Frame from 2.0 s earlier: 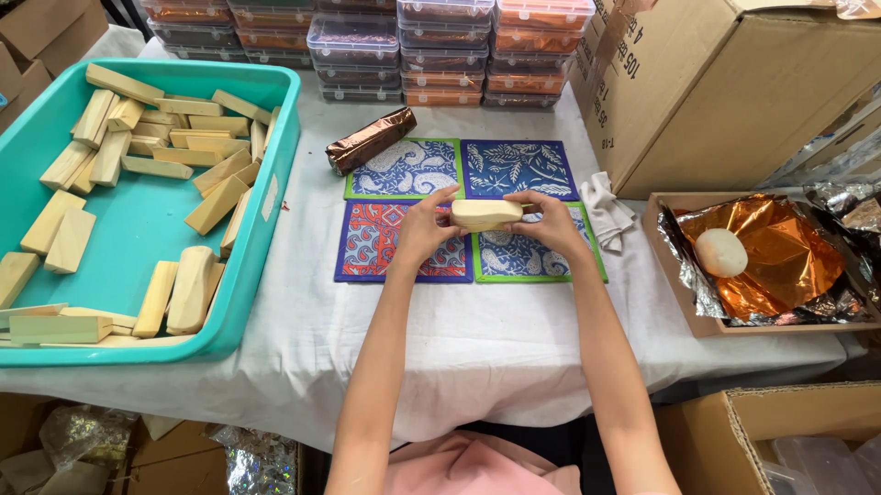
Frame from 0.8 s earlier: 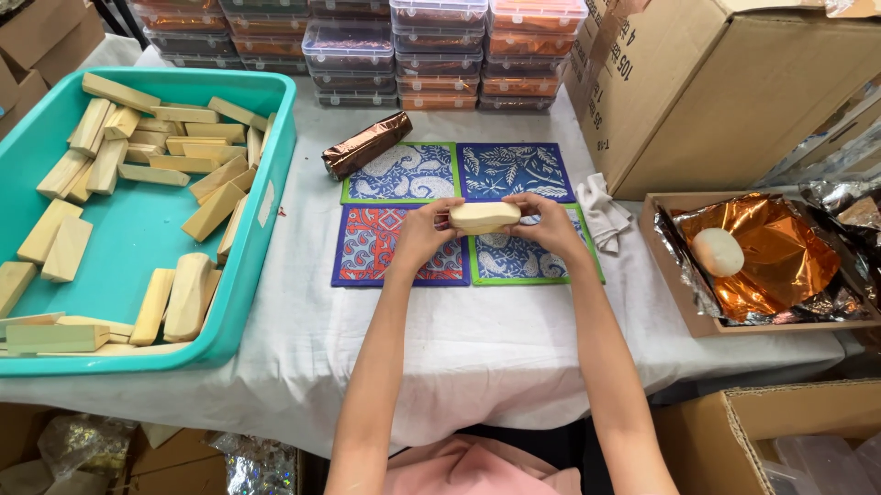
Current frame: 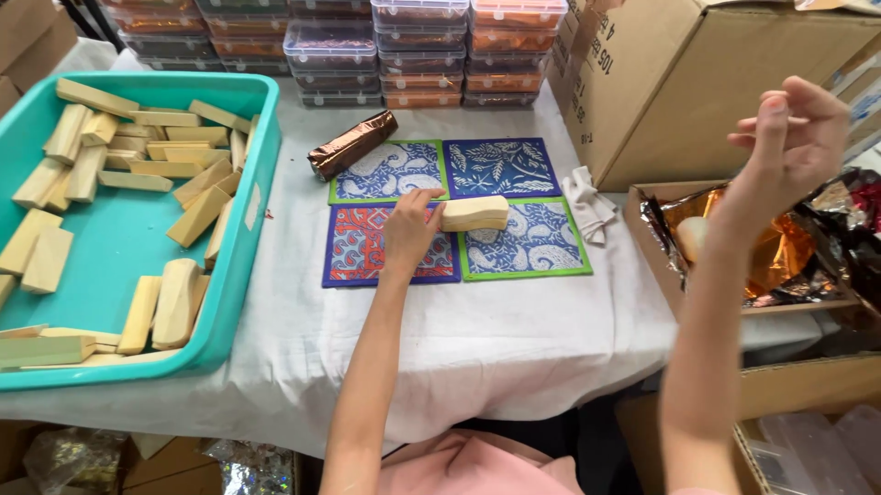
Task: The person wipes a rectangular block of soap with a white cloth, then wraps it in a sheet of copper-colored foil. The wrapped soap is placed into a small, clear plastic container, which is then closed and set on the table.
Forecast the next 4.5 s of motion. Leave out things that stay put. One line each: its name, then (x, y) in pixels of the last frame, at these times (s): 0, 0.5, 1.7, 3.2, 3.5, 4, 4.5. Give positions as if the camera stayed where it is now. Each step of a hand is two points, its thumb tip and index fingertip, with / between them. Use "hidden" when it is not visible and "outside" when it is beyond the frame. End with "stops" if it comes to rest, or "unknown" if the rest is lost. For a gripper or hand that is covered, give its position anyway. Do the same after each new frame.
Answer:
copper and silver foil sheet: hidden (689, 233) (691, 235) (675, 232) (686, 230) (674, 230) (662, 228)
round white stone: (691, 238) hidden hidden (708, 224) (717, 225) (714, 225) hidden
left hand: (443, 205)/(442, 192) (442, 206)/(441, 196) (441, 206)/(436, 181) (661, 208)/(639, 179) (679, 205)/(631, 168) (669, 180)/(622, 160) (672, 185)/(623, 163)
right hand: (778, 92)/(789, 87) (719, 211)/(718, 186) (703, 204)/(712, 198) (695, 242)/(707, 204) (705, 236)/(709, 205) (703, 239)/(714, 207) (682, 237)/(671, 200)

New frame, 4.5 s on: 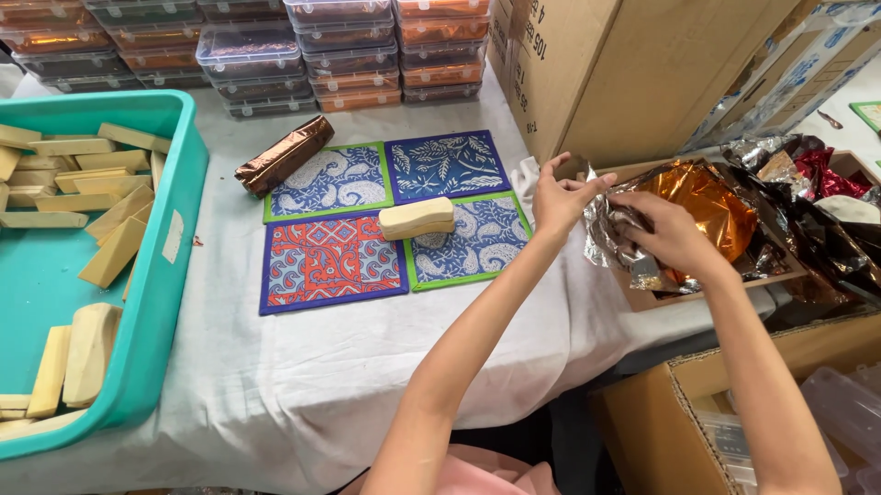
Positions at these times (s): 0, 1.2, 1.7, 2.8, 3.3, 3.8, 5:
pale wood-colored block stack: (416, 219) (416, 219) (416, 219) (475, 167) (491, 159) (481, 165) (475, 163)
copper and silver foil sheet: (608, 224) (472, 146) (274, 51) (392, 186) (399, 202) (416, 152) (335, 53)
left hand: (613, 180)/(565, 159) (464, 80)/(413, 46) (367, 86)/(359, 74) (432, 236)/(422, 230) (448, 231)/(443, 223) (397, 183)/(415, 171) (283, 39)/outside
right hand: (627, 233)/(613, 196) (624, 206)/(639, 160) (458, 238)/(453, 190) (470, 188)/(486, 159) (487, 177)/(503, 152) (497, 174)/(470, 172) (484, 170)/(472, 168)

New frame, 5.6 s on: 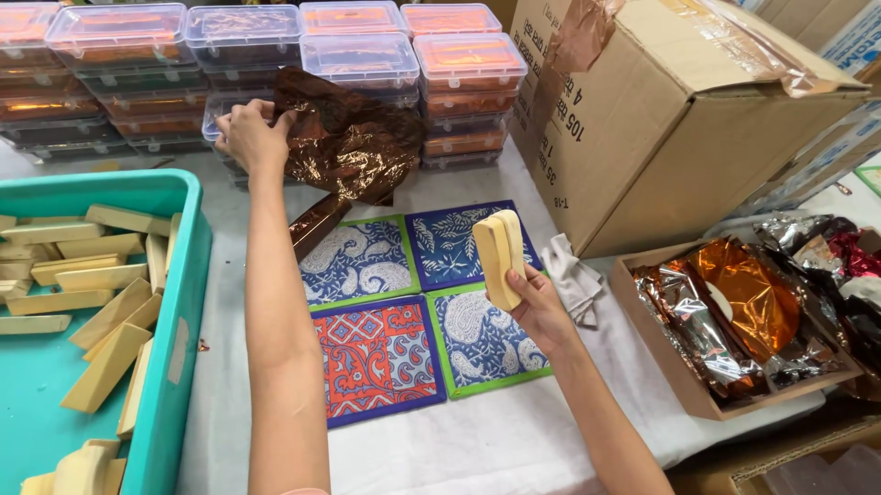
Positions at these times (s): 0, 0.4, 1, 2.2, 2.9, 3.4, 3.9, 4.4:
pale wood-colored block stack: (501, 258) (499, 258) (515, 262) (456, 322) (454, 337) (452, 342) stops
copper and silver foil sheet: (350, 138) (381, 135) (425, 228) (435, 292) (424, 311) stops
left hand: (292, 115)/(273, 107) (347, 125)/(333, 120) (454, 311)/(460, 292) (479, 382)/(466, 366) (431, 353)/(431, 321) (439, 365)/(425, 331) (437, 368)/(423, 334) (442, 380)/(410, 317)
right hand: (512, 271)/(496, 262) (511, 271)/(498, 263) (519, 274)/(512, 264) (461, 333)/(466, 304) (459, 342)/(457, 313) (458, 339)/(462, 311) (464, 362)/(456, 318) (465, 364)/(455, 314)

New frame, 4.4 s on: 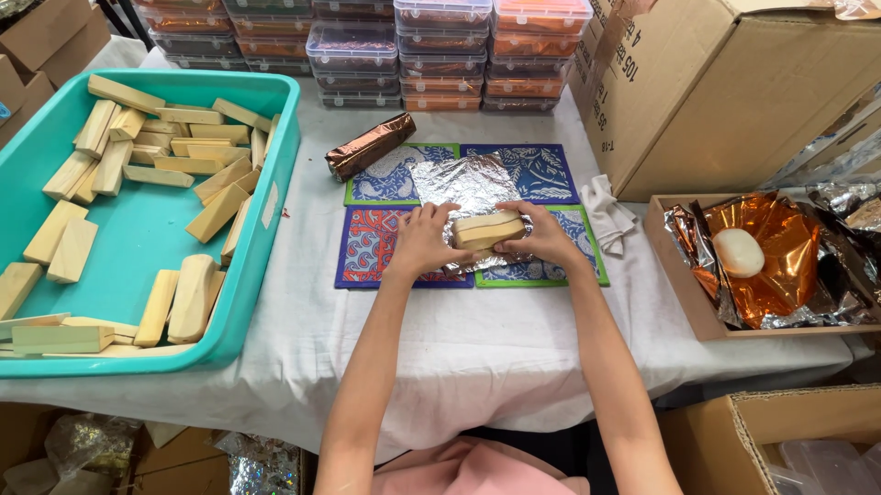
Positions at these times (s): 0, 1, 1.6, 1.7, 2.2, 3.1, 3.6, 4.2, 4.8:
copper and silver foil sheet: (468, 199) (468, 199) (472, 194) (473, 194) (471, 195) (472, 194) (474, 193) (476, 197) (484, 211)
left hand: (477, 262)/(454, 207) (472, 254)/(466, 211) (492, 269)/(481, 233) (494, 271)/(486, 245) (492, 270)/(486, 260) (478, 246)/(466, 225) (475, 239)/(470, 224) (473, 237)/(468, 223) (473, 225)/(464, 222)
right hand: (499, 251)/(495, 206) (504, 218)/(508, 202) (493, 245)/(495, 213) (496, 244)/(495, 213) (496, 243)/(495, 214) (511, 248)/(491, 217) (517, 248)/(498, 219) (497, 248)/(507, 192) (501, 234)/(510, 230)

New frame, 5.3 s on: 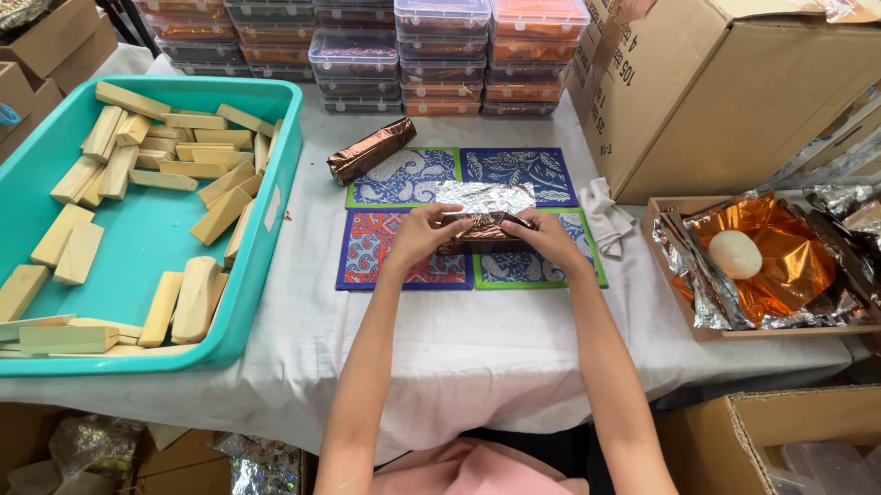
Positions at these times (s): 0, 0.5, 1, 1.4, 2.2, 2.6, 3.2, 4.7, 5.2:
left hand: (471, 226)/(458, 210) (459, 224)/(437, 189) (466, 223)/(439, 178) (467, 227)/(445, 188) (468, 225)/(455, 205) (488, 248)/(479, 230) (484, 248)/(481, 228) (451, 208)/(447, 220) (466, 222)/(441, 187)
right hand: (503, 225)/(508, 230) (508, 219)/(511, 230) (509, 218)/(516, 234) (513, 226)/(513, 197) (510, 226)/(502, 214) (510, 225)/(501, 216) (503, 226)/(502, 216) (500, 260)/(503, 224) (500, 261)/(504, 224)

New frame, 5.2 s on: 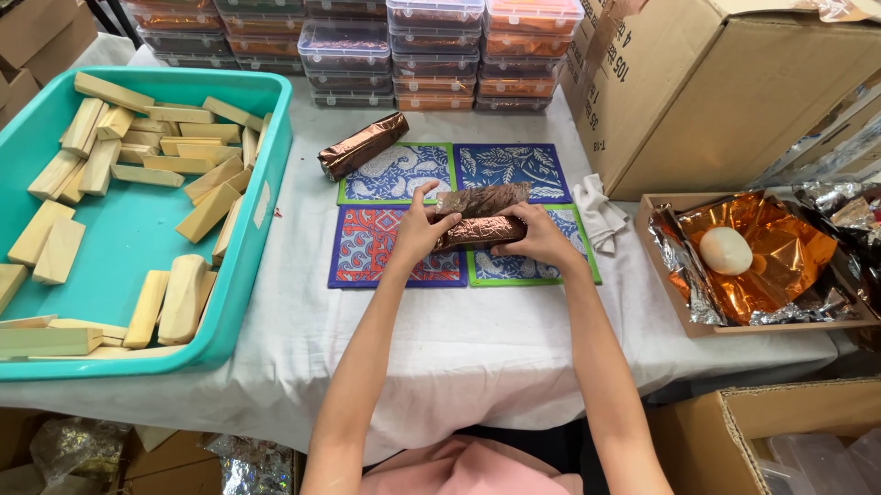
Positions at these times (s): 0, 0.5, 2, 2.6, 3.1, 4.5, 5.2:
copper and silver foil sheet: (480, 223) (484, 222) (488, 226) (487, 225) (485, 228) (466, 206) (488, 227)
left hand: (460, 217)/(435, 182) (458, 217)/(444, 183) (472, 231)/(462, 218) (467, 222)/(458, 220) (464, 246)/(457, 219) (454, 223)/(434, 204) (470, 239)/(460, 226)
right hand: (494, 256)/(497, 219) (511, 213)/(538, 170) (502, 243)/(505, 213) (502, 231)/(501, 213) (503, 228)/(501, 213) (530, 191)/(536, 179) (530, 196)/(537, 171)

